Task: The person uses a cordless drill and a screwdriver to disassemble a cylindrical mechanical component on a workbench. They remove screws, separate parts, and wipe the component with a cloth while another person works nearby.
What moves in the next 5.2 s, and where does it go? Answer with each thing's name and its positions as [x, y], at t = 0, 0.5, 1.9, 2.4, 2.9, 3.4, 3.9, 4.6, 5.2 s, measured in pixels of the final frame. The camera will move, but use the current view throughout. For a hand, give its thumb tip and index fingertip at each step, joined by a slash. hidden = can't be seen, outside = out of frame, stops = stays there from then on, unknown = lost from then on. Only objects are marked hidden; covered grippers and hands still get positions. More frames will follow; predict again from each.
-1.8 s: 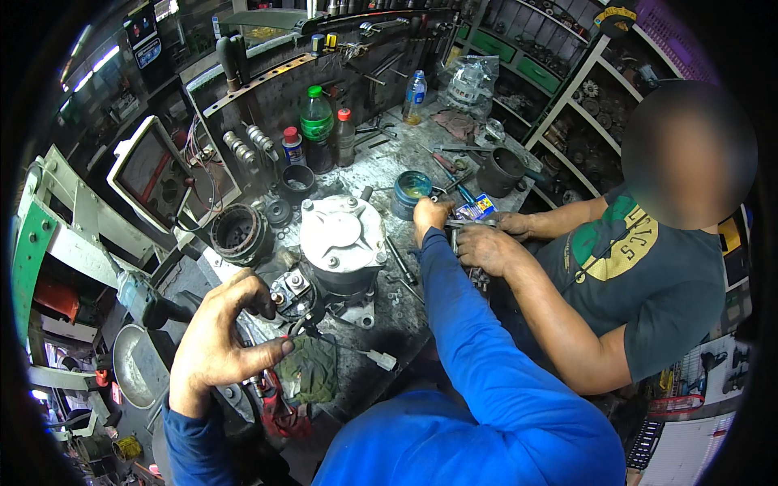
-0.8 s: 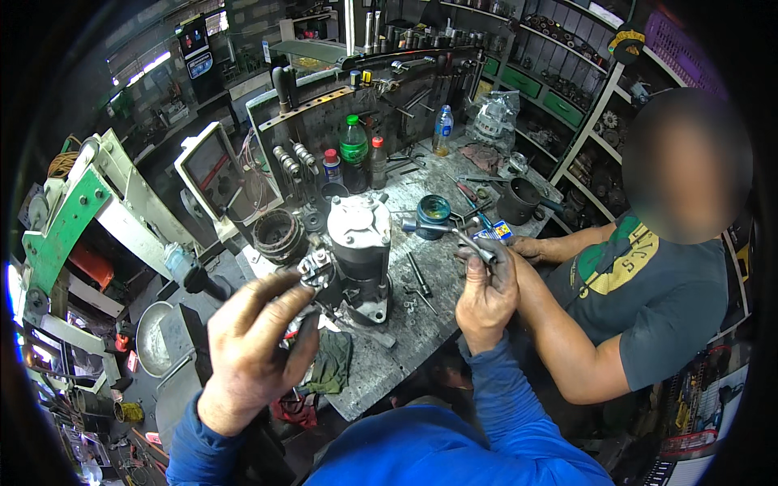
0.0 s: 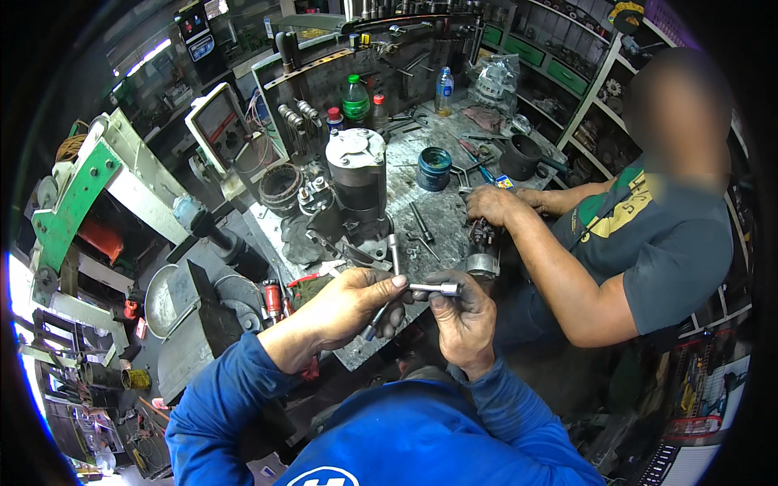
Y-shaped socket wrench: [400, 286] [410, 301] [334, 285] stops
red rag: [304, 367] [304, 367] [304, 367] [304, 367] [304, 367] [304, 367] [304, 367] [304, 367] [319, 294]
small silver socket wrench: hidden hidden [401, 121] [401, 121] [401, 121] [388, 150] [433, 131] [311, 348] hidden
left hand: [402, 277]/[410, 303] [404, 288]/[405, 328] [288, 265]/[274, 256] [239, 330]/[230, 324] [240, 337]/[229, 329] [249, 338]/[235, 329] [241, 365]/[229, 354] [234, 367]/[222, 358] [236, 365]/[212, 348]
right hand: [429, 295]/[425, 276] [412, 286]/[409, 280] [419, 120]/[419, 121] [439, 117]/[439, 121] [421, 121]/[426, 124] [400, 130]/[407, 129] [434, 118]/[435, 109] [318, 363]/[305, 345] [328, 286]/[328, 279]

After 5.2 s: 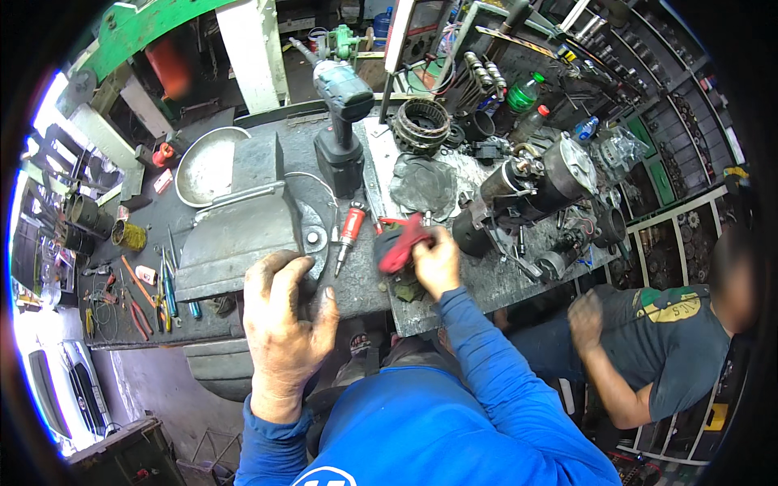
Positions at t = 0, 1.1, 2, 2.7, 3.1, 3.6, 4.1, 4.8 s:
red rag: [402, 245] [429, 222] stops
red-handled impact driver: [350, 230] [350, 230] [350, 230] [351, 221] [348, 224] [333, 239] [346, 238] [487, 312]
left hand: [322, 294]/[308, 261] [303, 279]/[284, 248] [300, 274]/[281, 244] [292, 276]/[274, 247] [287, 275]/[267, 245] [285, 275]/[265, 248] [278, 270]/[260, 249] [438, 258]/[429, 236]
right hand: [416, 243]/[420, 235] [412, 287]/[418, 279] [374, 270]/[370, 262] [337, 255]/[330, 243] [335, 254]/[327, 240] [329, 235]/[322, 222] [348, 231]/[349, 228] [475, 336]/[485, 321]

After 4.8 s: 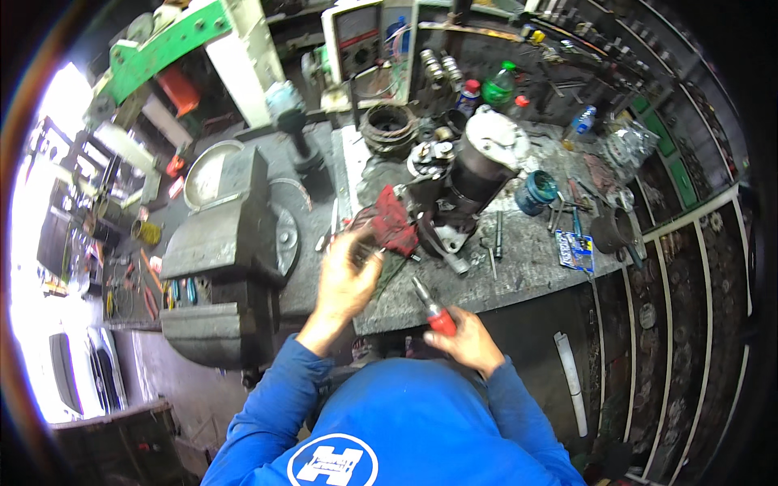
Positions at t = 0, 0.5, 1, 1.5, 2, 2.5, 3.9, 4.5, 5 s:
starter motor with silver end cap: [472, 173] [467, 178] [471, 177] [484, 162] [482, 165] [477, 166] [485, 163] stops
red-handled impact driver: [436, 315] [527, 288] [583, 244] [552, 232] [561, 235] [569, 232] [537, 201] [549, 217] [568, 234]
left hand: [378, 255]/[369, 234] [479, 184]/[527, 128] [517, 162]/[485, 103] [462, 211]/[469, 175] [488, 234]/[477, 172] [524, 229]/[528, 229] [496, 235]/[485, 181] [504, 251]/[499, 182] [542, 240]/[544, 221]
right hand: [425, 339]/[443, 325] [478, 302]/[488, 284] [544, 268]/[558, 247] [541, 251]/[549, 227] [538, 266]/[532, 245] [561, 218]/[543, 223] [546, 266]/[552, 227] [551, 266]/[554, 241] [568, 257]/[571, 217]

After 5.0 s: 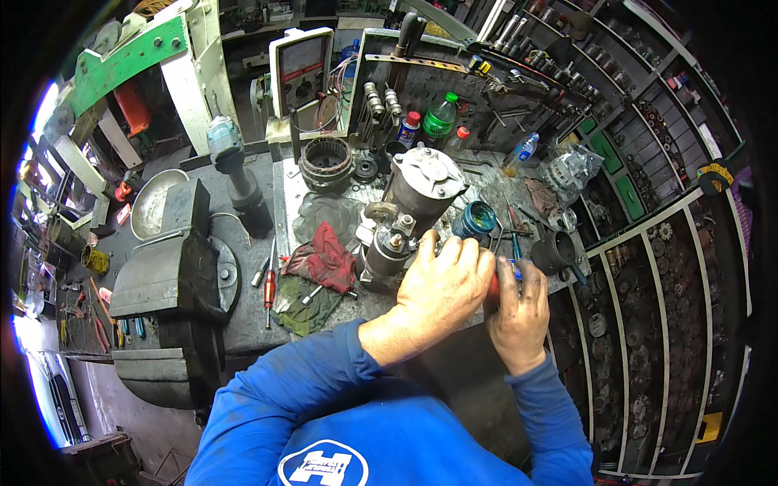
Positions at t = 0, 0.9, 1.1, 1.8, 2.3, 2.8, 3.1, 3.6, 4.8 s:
starter motor with silver end cap: [411, 207] [415, 208] [416, 209] [419, 208] [413, 205] [392, 214] [392, 214] [397, 216] [401, 208]
red-handled impact driver: [492, 286] [475, 281] [476, 283] [479, 284] [477, 280] [524, 269] [518, 248] [506, 250] [510, 250]
left hand: [475, 278]/[476, 260] [421, 273]/[417, 228] [418, 276]/[415, 233] [420, 275]/[417, 234] [420, 271]/[412, 222] [376, 297]/[341, 281] [407, 296]/[389, 290] [376, 354]/[343, 333] [408, 256]/[364, 224]
right hand: [503, 291]/[504, 255] [492, 300]/[497, 269] [492, 303]/[498, 270] [492, 312]/[499, 287] [490, 310]/[497, 287] [521, 288]/[525, 270] [516, 259]/[524, 257] [504, 260]/[517, 246] [403, 174]/[379, 177]

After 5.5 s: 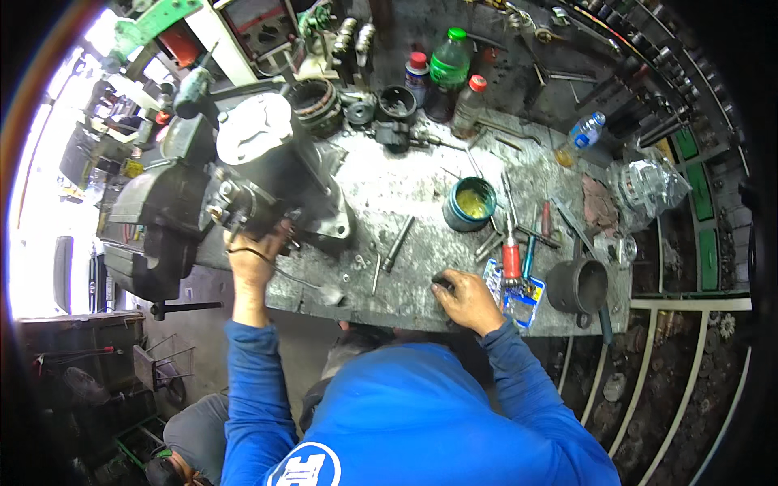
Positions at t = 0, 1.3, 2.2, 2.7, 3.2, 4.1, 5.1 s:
starter motor with silver end cap: [274, 170] [277, 153] [291, 179] [278, 174] [252, 190] [287, 173] [297, 163]
black T-handle socket wrench: [530, 233] hidden hidden hidden [546, 236] [589, 142] [220, 20]
left hand: [289, 222]/[281, 222] [283, 245]/[213, 223] [295, 225]/[256, 206] [289, 227]/[278, 223] [251, 224]/[239, 215] [288, 218]/[273, 207] [292, 210]/[260, 193]
right hand: [435, 288]/[441, 282] [255, 106]/[237, 95] [297, 121]/[277, 126] [448, 178]/[447, 168] [555, 252]/[557, 238] [590, 134]/[583, 129] [238, 69]/[269, 37]

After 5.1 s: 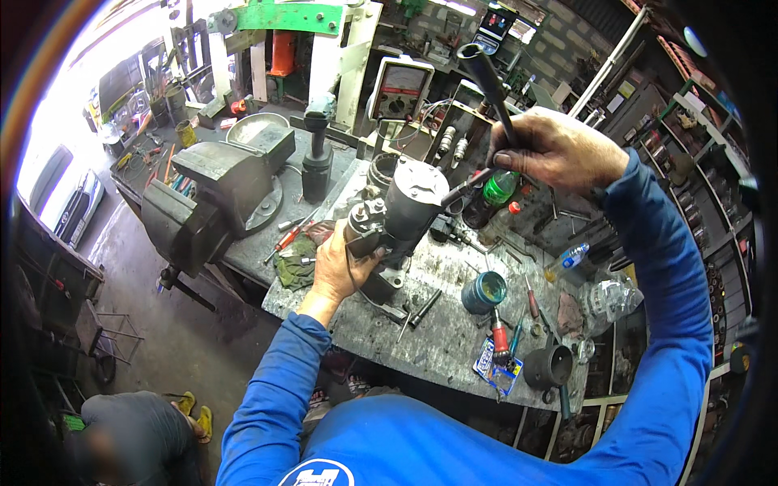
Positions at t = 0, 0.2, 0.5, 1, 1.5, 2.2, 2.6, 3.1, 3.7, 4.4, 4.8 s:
starter motor with silver end cap: [401, 216] [402, 214] [408, 211] [418, 216] [418, 217] [408, 213] [410, 211] [415, 217] [400, 215] [357, 228] [396, 221]
black T-handle socket wrench: [506, 136] [498, 131] [497, 121] [512, 124] [508, 121] [434, 92] [432, 84] [441, 83] [457, 73] [523, 265] hidden
left hand: [382, 249]/[359, 224] [382, 249]/[359, 225] [395, 258]/[363, 232] [401, 269]/[371, 239] [401, 270]/[373, 238] [396, 268]/[367, 237] [402, 267]/[365, 238] [400, 269]/[368, 239] [395, 260]/[365, 238] [372, 277]/[360, 269] [391, 278]/[364, 241]
right hand: [498, 164]/[498, 152] [487, 152]/[469, 129] [461, 140]/[495, 135] [472, 117]/[504, 133] [490, 110]/[507, 119] [388, 99]/[412, 94] [395, 99]/[429, 96] [415, 86]/[435, 86] [435, 72]/[459, 73] [517, 257]/[512, 264] [407, 181]/[384, 191]

